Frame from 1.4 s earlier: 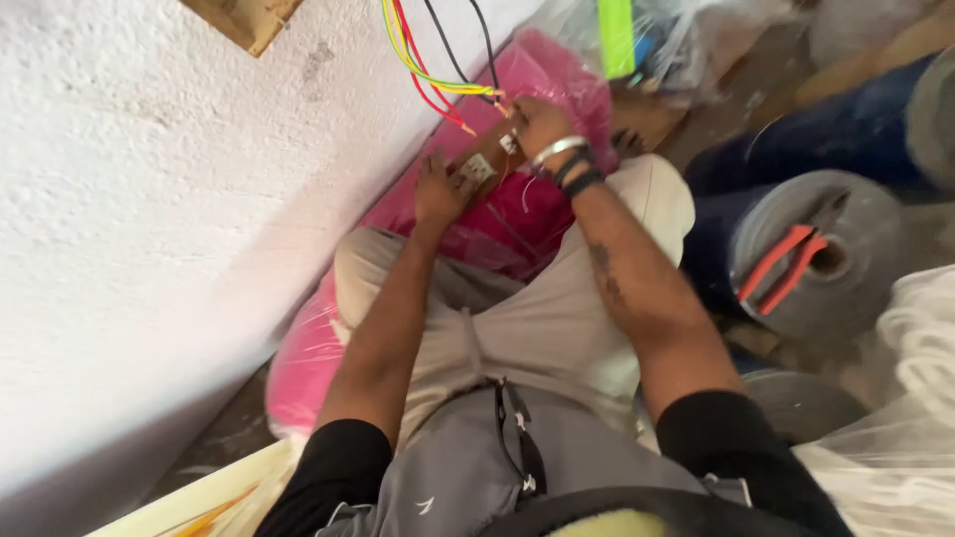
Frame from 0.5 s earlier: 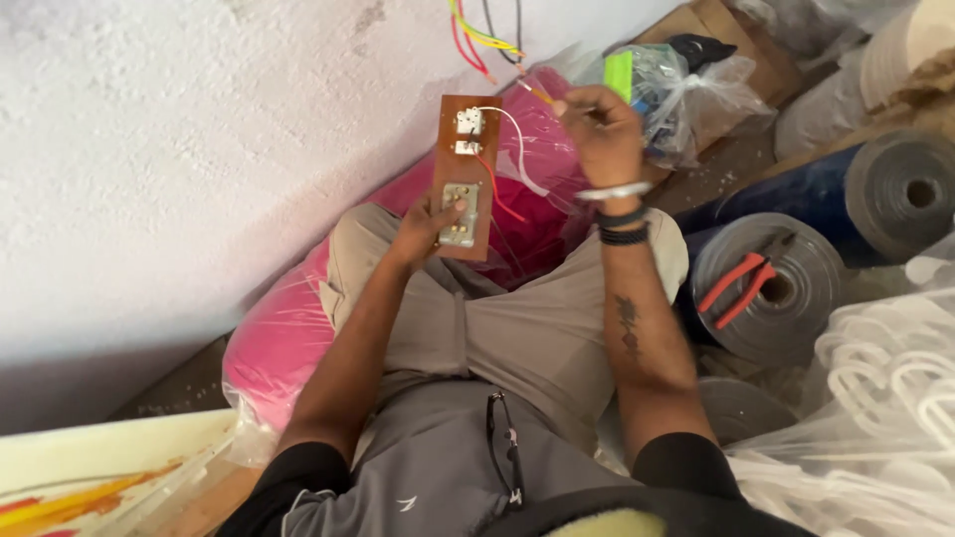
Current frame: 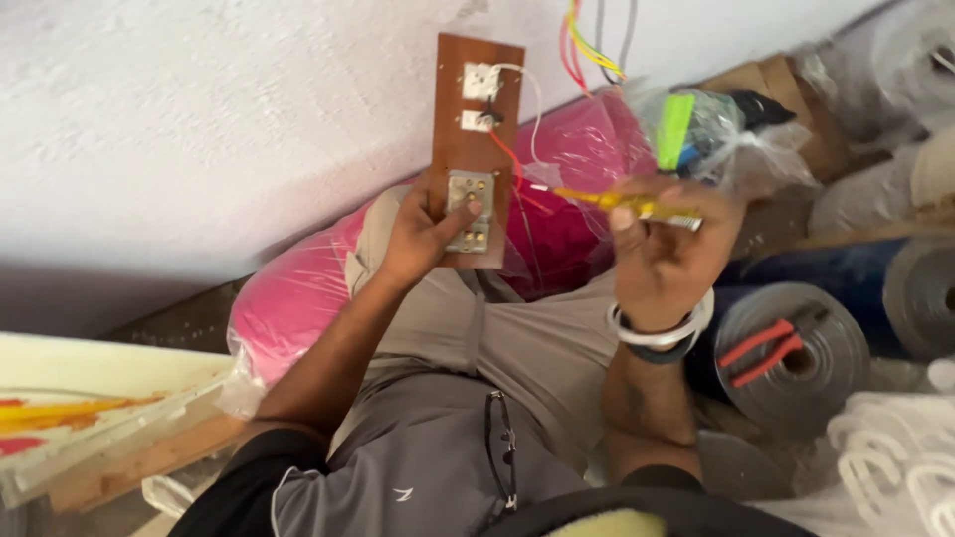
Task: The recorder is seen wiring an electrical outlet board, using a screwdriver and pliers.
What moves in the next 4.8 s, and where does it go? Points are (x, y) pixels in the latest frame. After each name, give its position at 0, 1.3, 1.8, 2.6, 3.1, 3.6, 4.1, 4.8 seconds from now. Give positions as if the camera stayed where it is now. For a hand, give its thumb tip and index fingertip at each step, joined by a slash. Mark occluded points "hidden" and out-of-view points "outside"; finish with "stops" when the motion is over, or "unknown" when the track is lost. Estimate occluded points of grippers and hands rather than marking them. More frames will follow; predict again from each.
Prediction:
brown outlet board: (475, 152) (438, 121) (432, 127) (428, 157) (447, 169) (420, 160) (420, 158) (441, 167)
yellow screwdriver: (624, 204) (509, 232) (490, 228) (516, 237) (511, 259) (493, 267) (499, 263) (506, 266)
left hand: (475, 205)/(468, 181) (455, 212)/(418, 160) (454, 214)/(418, 163) (478, 227)/(438, 184) (491, 246)/(461, 223) (483, 245)/(436, 215) (485, 252)/(438, 215) (483, 243)/(458, 218)
right hand: (614, 210)/(666, 205) (509, 240)/(537, 221) (501, 242)/(507, 224) (515, 248)/(562, 202) (478, 254)/(491, 241) (471, 249)/(480, 233) stops

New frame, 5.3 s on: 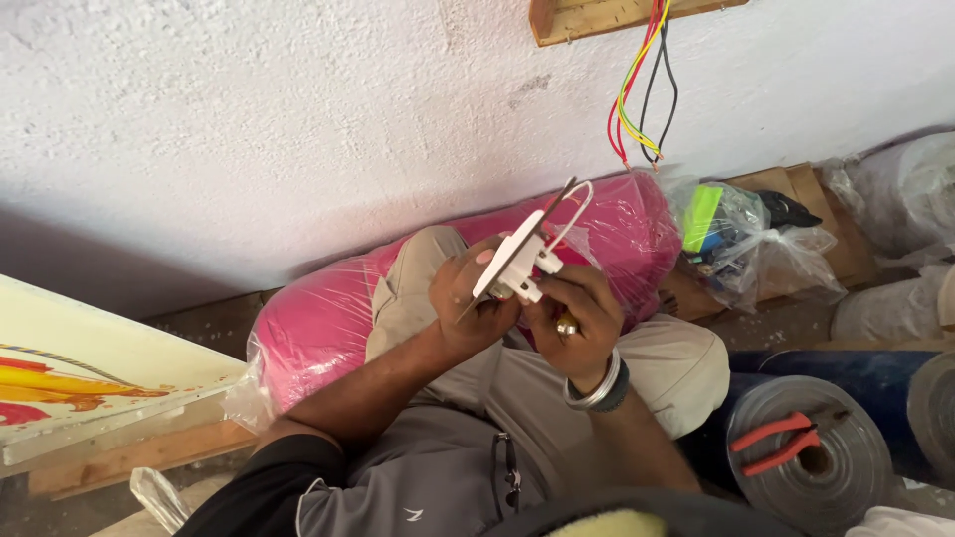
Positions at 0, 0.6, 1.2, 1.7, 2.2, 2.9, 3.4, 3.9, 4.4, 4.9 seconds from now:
brown outlet board: (516, 251) (491, 219) (585, 201) (790, 124) (746, 83) (715, 88) (713, 90) (715, 85) (711, 88) (705, 93)
yellow screwdriver: (561, 319) (569, 318) (610, 253) (735, 251) (741, 206) (752, 126) (750, 128) (750, 125) (745, 124) (742, 126)
yellow-green wires: (624, 90) (624, 90) (624, 90) (624, 90) (660, 53) (691, 59) (667, 59) (671, 55) (675, 120) (666, 119)
left hand: (532, 276)/(487, 254) (528, 277)/(516, 250) (593, 240)/(577, 215) (641, 143)/(668, 108) (661, 132)/(672, 119) (719, 115)/(761, 116) (698, 119)/(723, 117) (699, 125)/(730, 124) (703, 118)/(730, 121) (691, 116)/(713, 116)
right hand: (525, 293)/(542, 281) (526, 297)/(547, 283) (609, 211)/(589, 205) (819, 147)/(807, 126) (773, 120)/(763, 92) (740, 118)/(736, 80) (735, 123)/(730, 84) (739, 115)/(734, 79) (733, 113)/(730, 79) (731, 113)/(726, 82)

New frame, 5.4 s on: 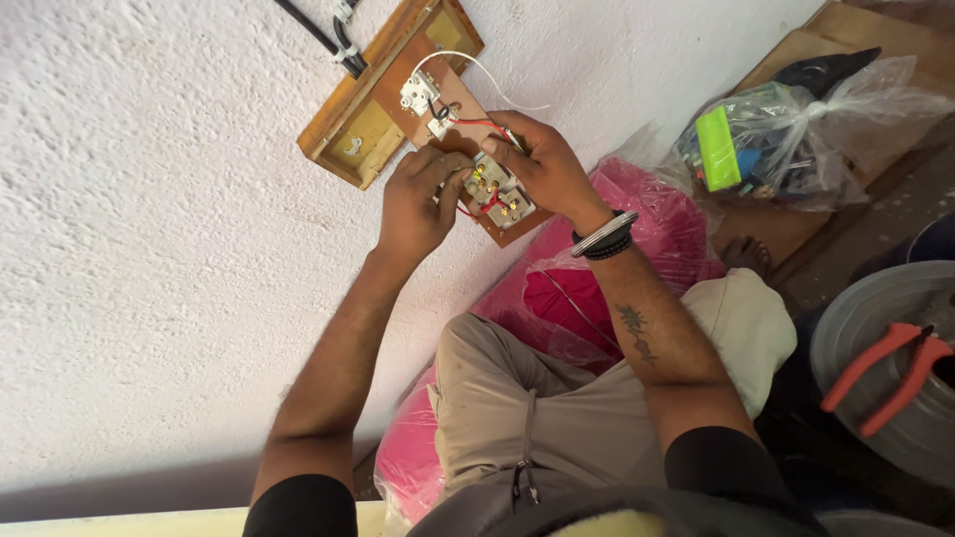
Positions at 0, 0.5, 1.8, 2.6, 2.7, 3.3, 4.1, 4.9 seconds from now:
brown outlet board: (463, 146) (461, 148) (447, 134) (442, 132) stops
yellow screwdriver: (515, 140) (513, 141) (544, 122) (448, 189) (451, 189) (455, 187) (434, 185) (434, 189)
yellow-green wires: (476, 173) (476, 177) (431, 144) stops
right hand: (484, 147)/(478, 125) (484, 148)/(478, 126) (527, 104)/(542, 56) (439, 192)/(443, 189) (441, 190)/(445, 190) (440, 185)/(445, 180) (433, 188)/(423, 177) (435, 193)/(424, 183)

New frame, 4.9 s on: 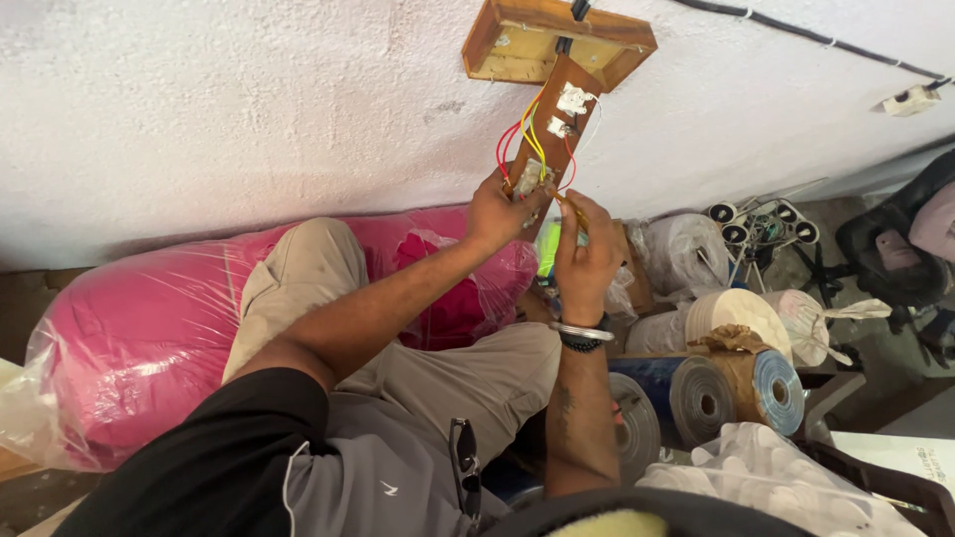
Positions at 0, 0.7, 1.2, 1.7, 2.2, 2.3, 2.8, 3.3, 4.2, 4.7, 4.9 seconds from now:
brown outlet board: (552, 143) (550, 142) (550, 139) (553, 155) (543, 185) (536, 181) (531, 183) (529, 186) (531, 194) (492, 183) (489, 189)
yellow screwdriver: (575, 210) (572, 202) (580, 210) (614, 234) (537, 243) (531, 237) (534, 225) (535, 227) (541, 229) (516, 228) (504, 231)
red wires: (503, 142) (503, 142) (503, 142) (503, 142) (503, 142) (503, 142) (503, 142) (550, 143) (553, 138) (562, 147) (562, 147)
left hand: (548, 191)/(532, 175) (546, 190)/(530, 173) (546, 186)/(528, 172) (540, 201)/(525, 184) (517, 220)/(525, 166) (515, 216)/(518, 166) (499, 187)/(488, 137) (520, 195)/(542, 187) (491, 159)/(485, 135) (444, 218)/(449, 214) (455, 203)/(457, 201)
right hand: (568, 211)/(574, 197) (571, 207)/(581, 191) (575, 199)/(583, 198) (627, 220)/(648, 211) (560, 217)/(545, 208) (545, 216)/(532, 208) (530, 214)/(533, 203) (532, 217)/(535, 204) (541, 220)/(541, 206) (508, 216)/(512, 210) (496, 220)/(497, 210)

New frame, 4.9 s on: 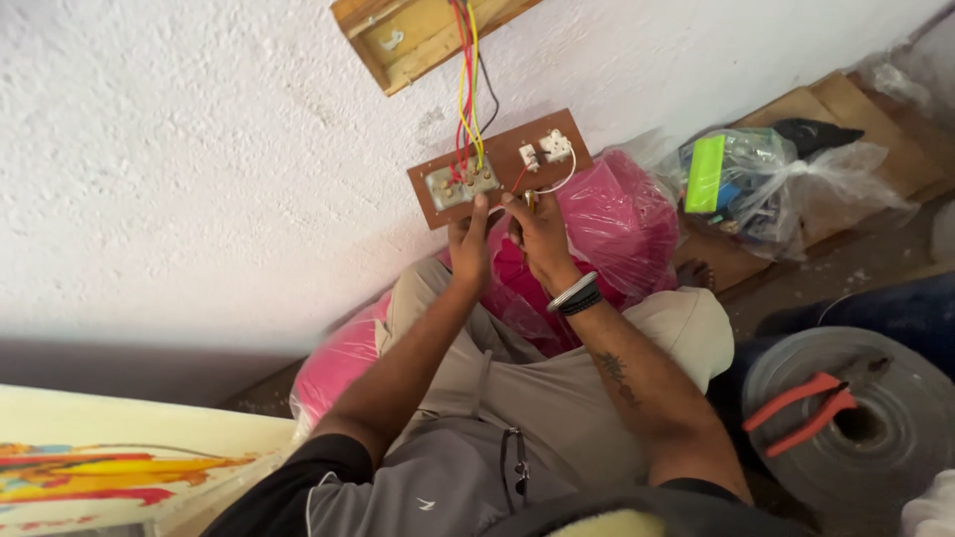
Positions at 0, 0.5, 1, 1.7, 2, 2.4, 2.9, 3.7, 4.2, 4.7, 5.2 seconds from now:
brown outlet board: (500, 167) (487, 169) (490, 161) (490, 171) (485, 166) (482, 165) stops
yellow screwdriver: (530, 200) (539, 188) (530, 181) (546, 178) (540, 163) (532, 171) (529, 173) (529, 173) (528, 174) (518, 180) (525, 177)
left hand: (479, 199)/(492, 191) (490, 203)/(493, 212) (495, 201)/(493, 186) (491, 200)/(490, 197) (483, 196)/(485, 193) (481, 196)/(482, 193) (479, 199)/(483, 196) (477, 199)/(476, 190) (476, 199)/(476, 193) (473, 201)/(474, 198) (473, 199)/(470, 191)
right hand: (508, 197)/(514, 183) (514, 177)/(533, 183) (506, 173)/(513, 169) (540, 161)/(533, 170) (540, 160)/(550, 159) (524, 170)/(547, 159) (524, 169)/(543, 161) (523, 171)/(537, 160) (521, 171)/(536, 165) (510, 184)/(523, 174) (517, 174)/(532, 166)

